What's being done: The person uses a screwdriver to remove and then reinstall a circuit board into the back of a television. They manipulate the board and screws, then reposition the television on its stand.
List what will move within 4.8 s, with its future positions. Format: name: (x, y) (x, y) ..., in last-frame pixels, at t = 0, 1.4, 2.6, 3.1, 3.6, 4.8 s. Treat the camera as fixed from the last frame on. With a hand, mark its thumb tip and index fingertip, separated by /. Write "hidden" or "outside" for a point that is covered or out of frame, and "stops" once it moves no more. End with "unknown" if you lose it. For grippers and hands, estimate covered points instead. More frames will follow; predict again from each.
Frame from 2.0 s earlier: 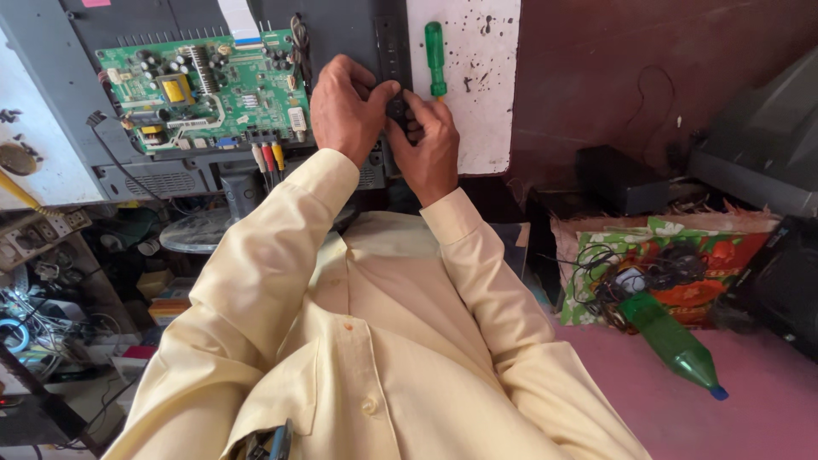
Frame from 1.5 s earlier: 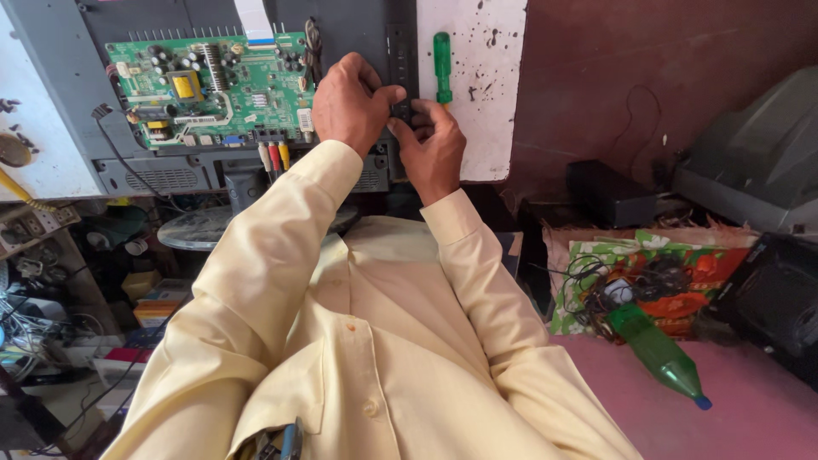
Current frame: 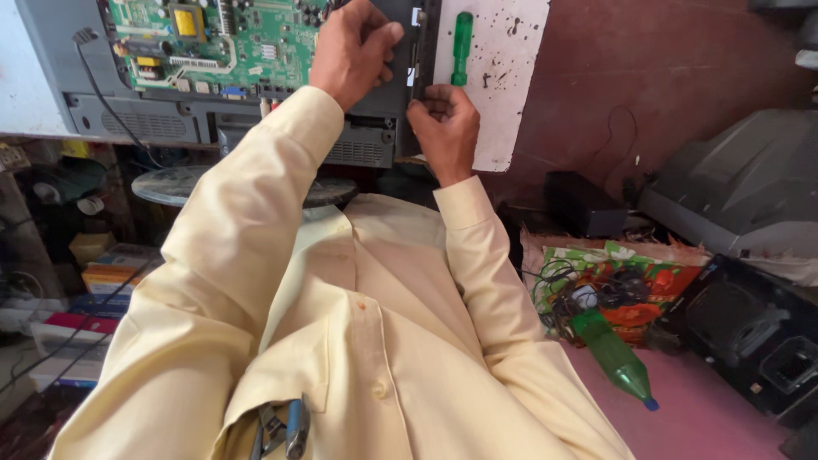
black button panel strip with circuit board: (423, 54) (433, 52) (434, 63) (443, 65) (446, 63) (433, 65)
left hand: (397, 41)/(388, 43) (387, 20)/(403, 37) (432, 123)/(421, 110) (437, 121)/(436, 107) (433, 87)/(439, 62) (419, 58)/(429, 4)
right hand: (413, 103)/(424, 91) (460, 94)/(468, 64) (434, 83)/(452, 56) (452, 83)/(456, 65) (467, 78)/(445, 77) (437, 79)/(449, 45)

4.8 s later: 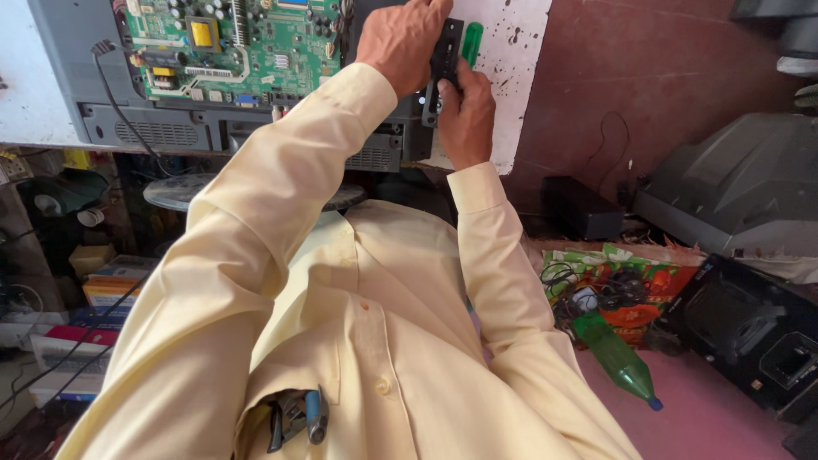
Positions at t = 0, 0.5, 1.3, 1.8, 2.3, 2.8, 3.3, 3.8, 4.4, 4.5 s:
black button panel strip with circuit board: (442, 69) (447, 66) (446, 60) (442, 75) (444, 73) (458, 73) (492, 64) (503, 48) (496, 54) (489, 59)
left hand: (427, 63)/(439, 11) (438, 37)/(442, 17) (445, 24)/(434, 14) (433, 33)/(434, 29) (441, 34)/(429, 15) (444, 33)/(427, 9) (455, 30)/(447, 3) (448, 22)/outside (448, 50)/(455, 6) (446, 52)/(456, 11)
right hand: (446, 82)/(458, 50) (439, 85)/(455, 58) (438, 84)/(449, 65) (438, 81)/(449, 66) (434, 122)/(444, 103) (425, 117)/(442, 102) (441, 108)/(459, 95) (446, 100)/(462, 87) (440, 108)/(455, 96) (438, 110)/(453, 101)

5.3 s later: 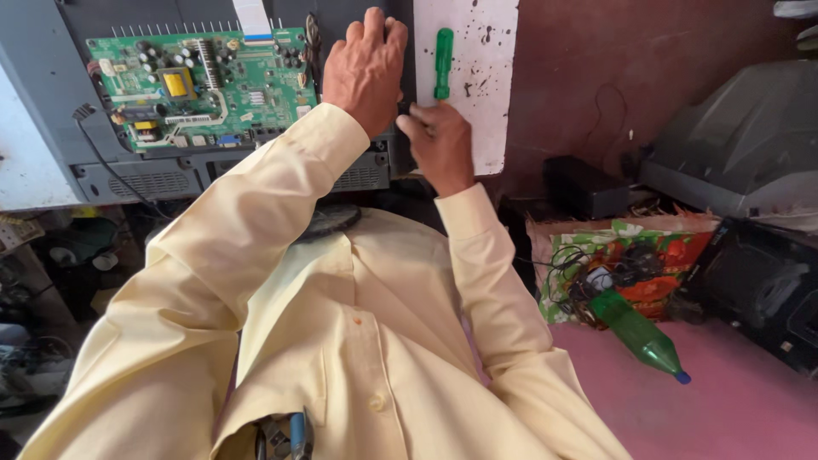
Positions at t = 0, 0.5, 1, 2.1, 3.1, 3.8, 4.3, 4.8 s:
black button panel strip with circuit board: (405, 79) hidden hidden (390, 50) stops
green-handled screwdriver: (442, 84) (439, 83) (567, 134) (458, 154) (402, 126) (449, 133) (580, 169) (587, 158)
left hand: (398, 103)/(390, 18) (395, 120)/(378, 14) (390, 119)/(374, 16) outside (355, 65)/(363, 76) (464, 103)/(463, 94) (443, 91)/(456, 91) (458, 100)/(462, 109)
right hand: (409, 117)/(416, 112) (431, 103)/(441, 108) (535, 118)/(545, 113) (462, 150)/(457, 138) (405, 141)/(425, 139) (447, 160)/(449, 131) (564, 175)/(566, 164) (582, 160)/(578, 144)

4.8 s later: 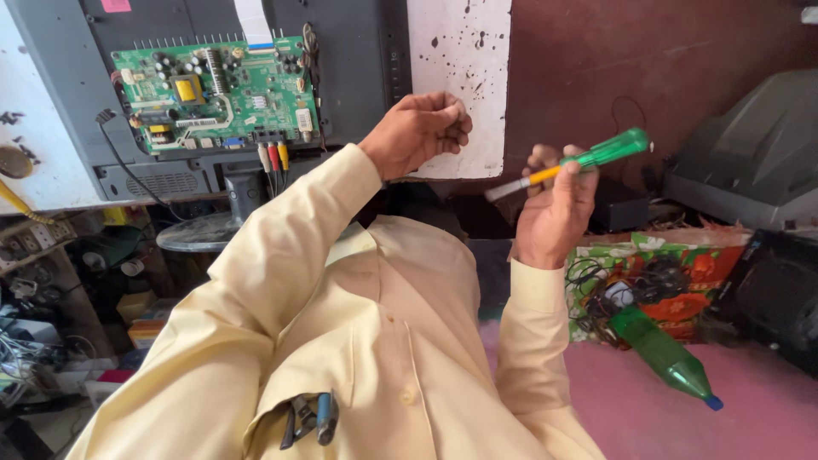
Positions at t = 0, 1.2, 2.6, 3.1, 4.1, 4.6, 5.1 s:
green-handled screwdriver: (582, 162) (506, 131) (417, 28) (397, 15) (378, 23) (372, 22) (371, 23)
left hand: (454, 108)/(458, 116) (413, 127)/(413, 125) (403, 115)/(384, 62) (402, 114)/(383, 61) (404, 113)/(386, 64) (406, 113)/(390, 64) (395, 82)/(386, 87)
right hand: (575, 163)/(571, 149) (483, 131)/(525, 117) (400, 38)/(413, 17) (373, 27)/outside (379, 1)/outside outside/(411, 4) (373, 10)/(401, 11)

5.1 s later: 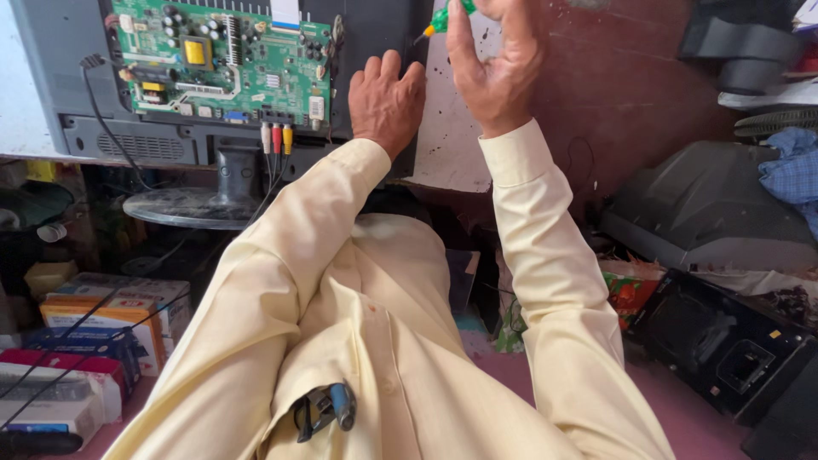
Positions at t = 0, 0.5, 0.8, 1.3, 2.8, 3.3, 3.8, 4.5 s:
green-handled screwdriver: (444, 19) (442, 25) (446, 24) (437, 20) (426, 17) (451, 12) stops
left hand: (420, 80)/(411, 83) (421, 76)/(412, 80) (420, 77)/(412, 72) (427, 78)/(411, 80) (412, 85)/(419, 57) (413, 81)/(424, 47) (421, 80)/(427, 44) (425, 76)/(430, 39)
right hand: (448, 7)/(477, 16) outside/(475, 23) outside/(482, 21) (445, 1)/(476, 24) (428, 12)/(458, 20) outside/(491, 13) (455, 4)/(474, 12) outside/(483, 8)

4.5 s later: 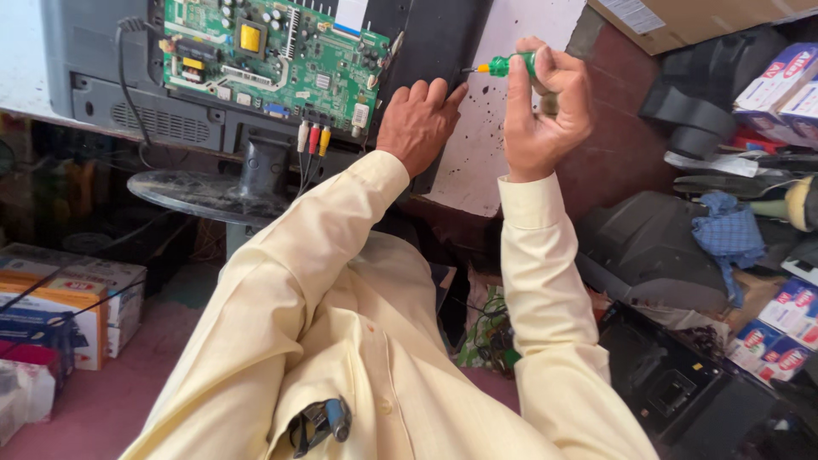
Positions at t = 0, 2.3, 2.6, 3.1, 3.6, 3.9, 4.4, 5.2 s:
green-handled screwdriver: (504, 65) (551, 119) (569, 199) (559, 213) (546, 229) (529, 210) (509, 182) (507, 179)
left hand: (453, 112)/(464, 80) (418, 130)/(433, 115) (451, 146)/(451, 149) (458, 153)/(457, 157) (452, 177)/(454, 177) (442, 144)/(451, 134) (451, 132)/(457, 113) (454, 138)/(466, 117)
right hand: (519, 59)/(537, 72) (580, 127)/(650, 130) (578, 202)/(650, 218) (558, 214)/(620, 234) (545, 233)/(595, 240) (520, 210)/(564, 214) (500, 182)/(535, 177) (483, 185)/(514, 167)

